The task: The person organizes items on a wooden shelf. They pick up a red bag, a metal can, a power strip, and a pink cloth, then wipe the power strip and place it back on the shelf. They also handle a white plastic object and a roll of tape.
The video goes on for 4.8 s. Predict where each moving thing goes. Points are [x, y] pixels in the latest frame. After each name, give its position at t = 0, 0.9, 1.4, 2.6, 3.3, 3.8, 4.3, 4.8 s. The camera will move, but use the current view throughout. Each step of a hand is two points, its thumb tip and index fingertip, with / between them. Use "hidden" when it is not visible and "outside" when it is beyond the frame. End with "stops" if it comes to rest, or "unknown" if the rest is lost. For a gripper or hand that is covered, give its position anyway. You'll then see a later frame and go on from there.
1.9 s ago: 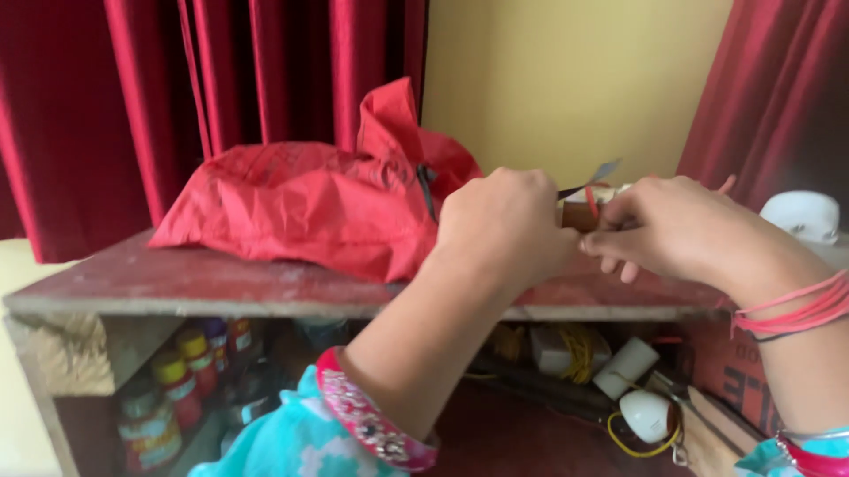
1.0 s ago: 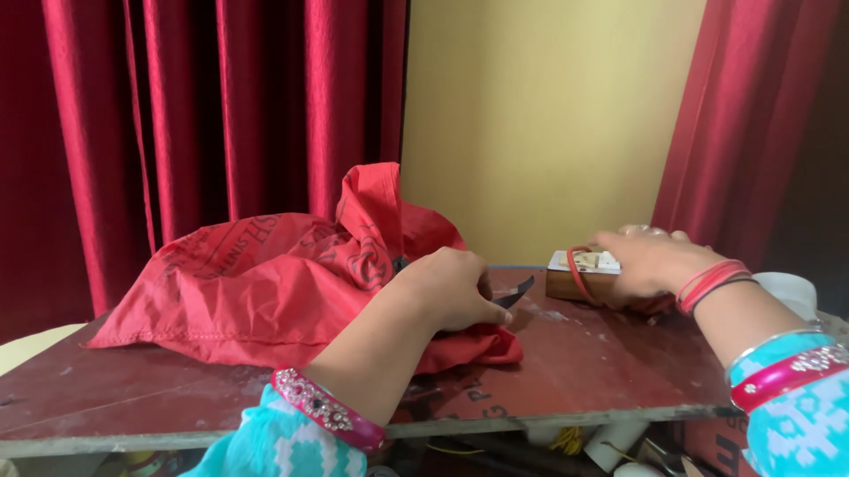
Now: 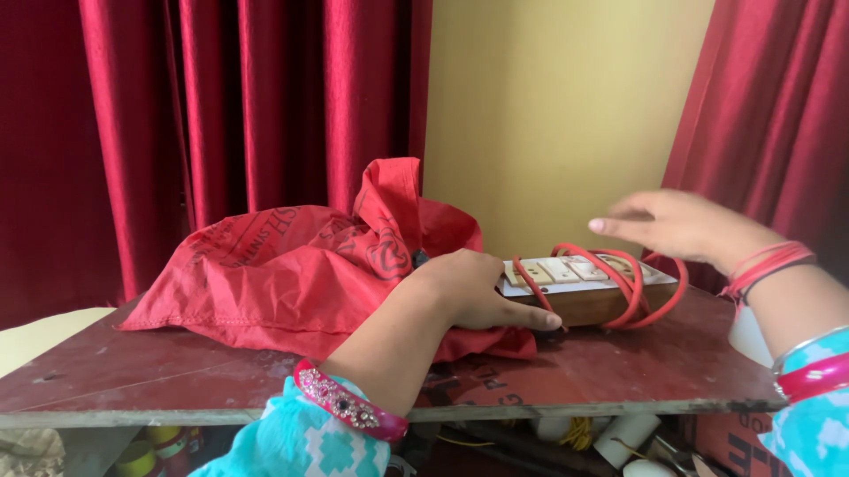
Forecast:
white power strip with red cord: [586, 290] [601, 265] [806, 450] outside outside outside outside outside
left hand: [550, 336]/[507, 280] [536, 298]/[496, 222] [687, 447]/[547, 330] outside outside outside outside outside
right hand: [594, 228]/[612, 220] [637, 229]/[648, 201] outside outside outside outside outside outside

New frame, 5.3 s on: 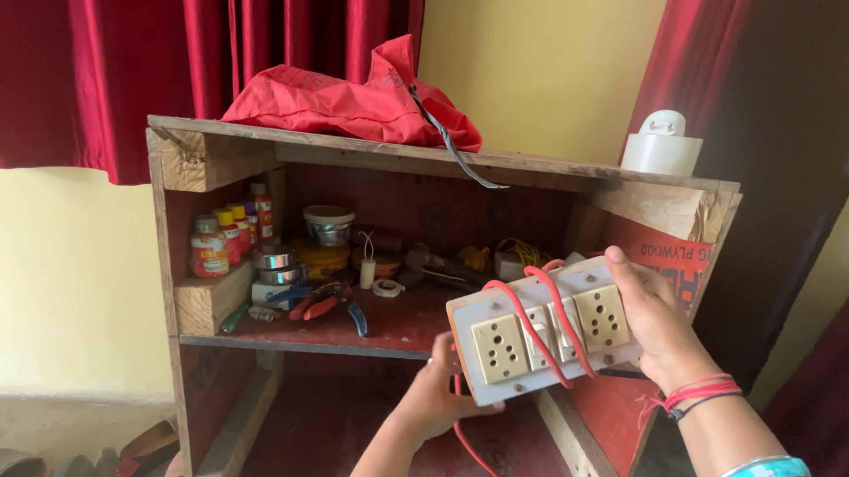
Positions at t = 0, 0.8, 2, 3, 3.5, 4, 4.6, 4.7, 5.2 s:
white power strip with red cord: [547, 331] [565, 312] [559, 327] [534, 403] outside outside outside outside outside
left hand: [500, 410]/[462, 332] [528, 428]/[481, 364] [437, 317]/[482, 338] [497, 397]/[483, 380] [498, 469]/[487, 459] outside outside outside [480, 468]/[464, 471]
right hand: [615, 253]/[587, 272] [642, 242]/[612, 266] [629, 253]/[598, 273] [598, 347]/[574, 350] [587, 434]/[569, 435] outside outside outside outside

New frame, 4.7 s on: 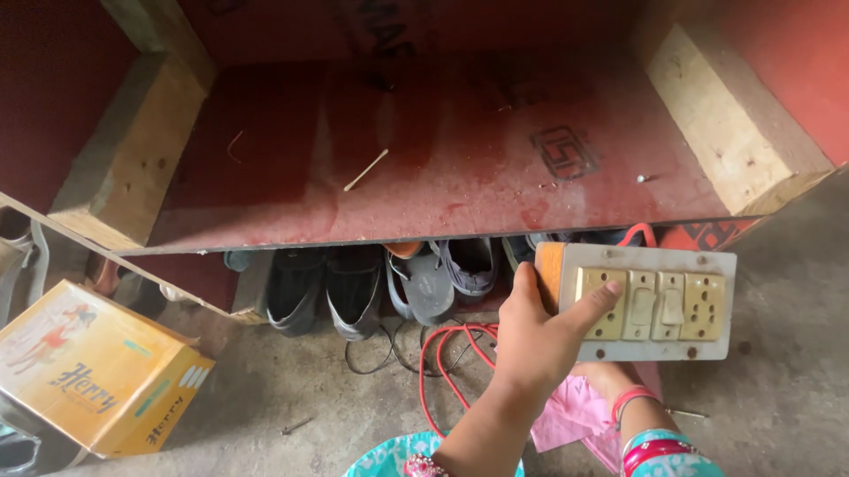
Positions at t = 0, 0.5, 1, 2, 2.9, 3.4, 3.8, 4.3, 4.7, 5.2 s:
white power strip with red cord: [645, 303] [594, 282] [639, 93] hidden hidden hidden hidden hidden hidden hidden
pink printed cloth: [584, 411] [626, 380] hidden hidden hidden hidden hidden hidden hidden hidden
left hand: [614, 285]/[571, 282] [559, 264]/[518, 264] outside/[447, 108] unknown
right hand: [580, 354]/[590, 327] [679, 298]/[674, 296] unknown

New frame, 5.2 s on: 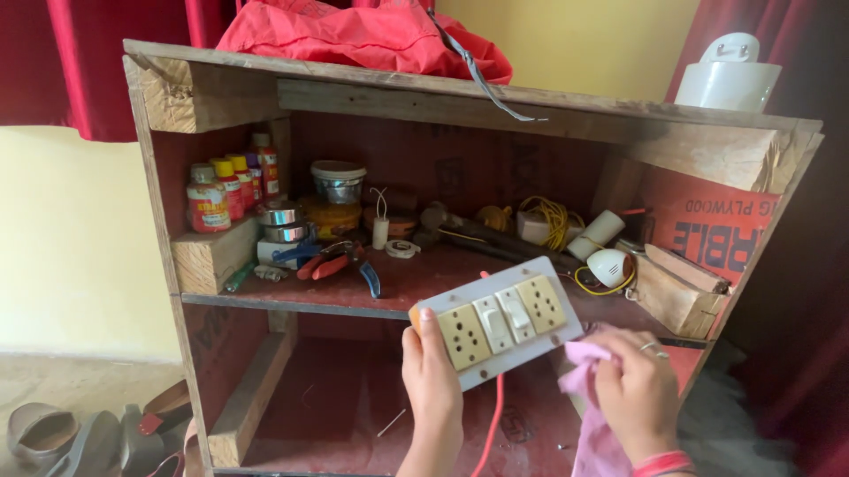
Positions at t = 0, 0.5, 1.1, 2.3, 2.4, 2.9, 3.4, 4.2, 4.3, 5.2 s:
white power strip with red cord: [501, 322] [510, 322] [496, 317] [512, 372] [515, 367] [522, 368] [519, 308] [513, 320] [522, 341] [517, 385]
pink printed cloth: [593, 404] [565, 376] [563, 399] [572, 430] [571, 417] [578, 418] [554, 393] [567, 432] [555, 423] [507, 464]
left hand: [419, 314]/[443, 321] [436, 315]/[457, 324] [424, 318]/[447, 324] [481, 336]/[463, 361] [479, 338]/[457, 361] [486, 338]/[465, 359] [443, 315]/[469, 317] [430, 334]/[454, 331] [439, 343]/[457, 347] [414, 357]/[463, 359]
right hand: [610, 358]/[593, 339] [569, 321]/[549, 279] [554, 354]/[542, 334] [524, 327]/[499, 308] [557, 326]/[534, 307] [571, 331]/[547, 307] [611, 303]/[600, 282] [623, 360]/[635, 356] [595, 360]/[602, 354] [556, 355]/[542, 351]

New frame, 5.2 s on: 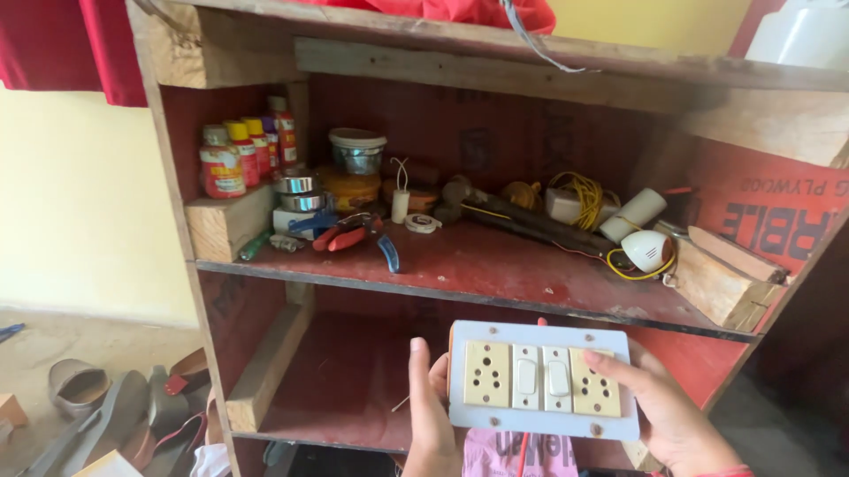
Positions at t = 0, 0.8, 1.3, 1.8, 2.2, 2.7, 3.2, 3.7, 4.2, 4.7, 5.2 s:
white power strip with red cord: [541, 379] [576, 315] [577, 304] [602, 300] [608, 350] [617, 433] [604, 320] [629, 320] [585, 401] [599, 358] [596, 378]
left hand: [428, 343]/[481, 347] [565, 423]/[497, 356] [582, 457]/[538, 392] [555, 425]/[541, 424] [518, 384]/[492, 362] [559, 342]/[509, 340] [536, 378]/[551, 410] [543, 415]/[533, 410] [434, 410]/[456, 371] [467, 443]/[474, 436] [487, 414]/[466, 384]
right hand: [587, 349]/[570, 343] [666, 303]/[643, 287] [674, 290]/[657, 273] [674, 284]/[708, 256] [657, 325]/[682, 272] [699, 378]/[648, 322] [711, 312]/[682, 280] [711, 310]/[741, 274] [628, 374]/[628, 314] [628, 347]/[638, 305] [632, 367]/[644, 332]

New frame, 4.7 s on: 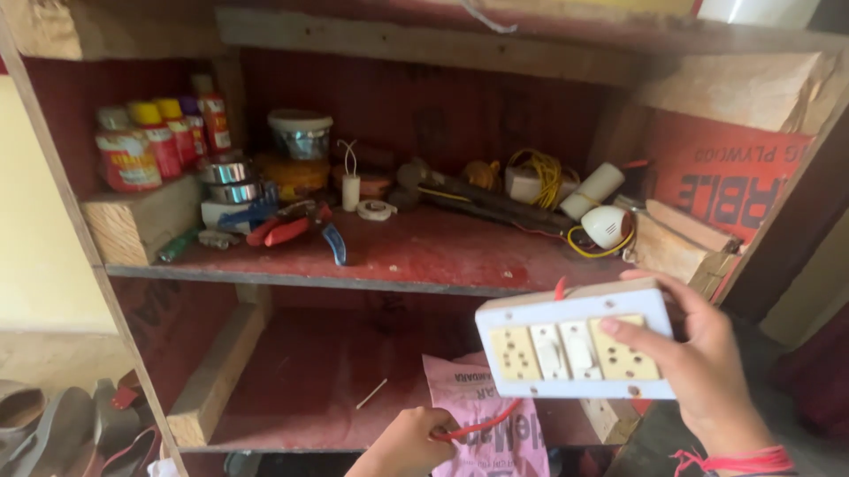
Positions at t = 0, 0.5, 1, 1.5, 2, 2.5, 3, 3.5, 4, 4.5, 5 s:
white power strip with red cord: [576, 344] [574, 365] [572, 380] [571, 408] [583, 409] [709, 345] [717, 351] [566, 430] [594, 393] [677, 438] [591, 464]
pink printed cloth: [488, 421] [488, 421] [484, 408] [472, 387] outside outside outside outside outside outside outside
left hand: [443, 444]/[450, 435] [465, 408]/[442, 378] [456, 378]/[444, 384] [529, 349]/[553, 327] [514, 361]/[494, 360] [445, 388]/[434, 404] [353, 370]/[347, 370] [546, 310]/[516, 318] [484, 355]/[470, 365] [390, 364]/[391, 353] [550, 343]/[517, 335]
right hand: [606, 333]/[614, 286] [610, 352]/[621, 314] [612, 360]/[617, 328] [597, 378]/[590, 324] [613, 380]/[600, 310] [759, 326]/[774, 272] [776, 315]/[811, 264] [565, 383]/[595, 254] [608, 334]/[661, 291] [658, 388]/[696, 250] [561, 407]/[565, 312]

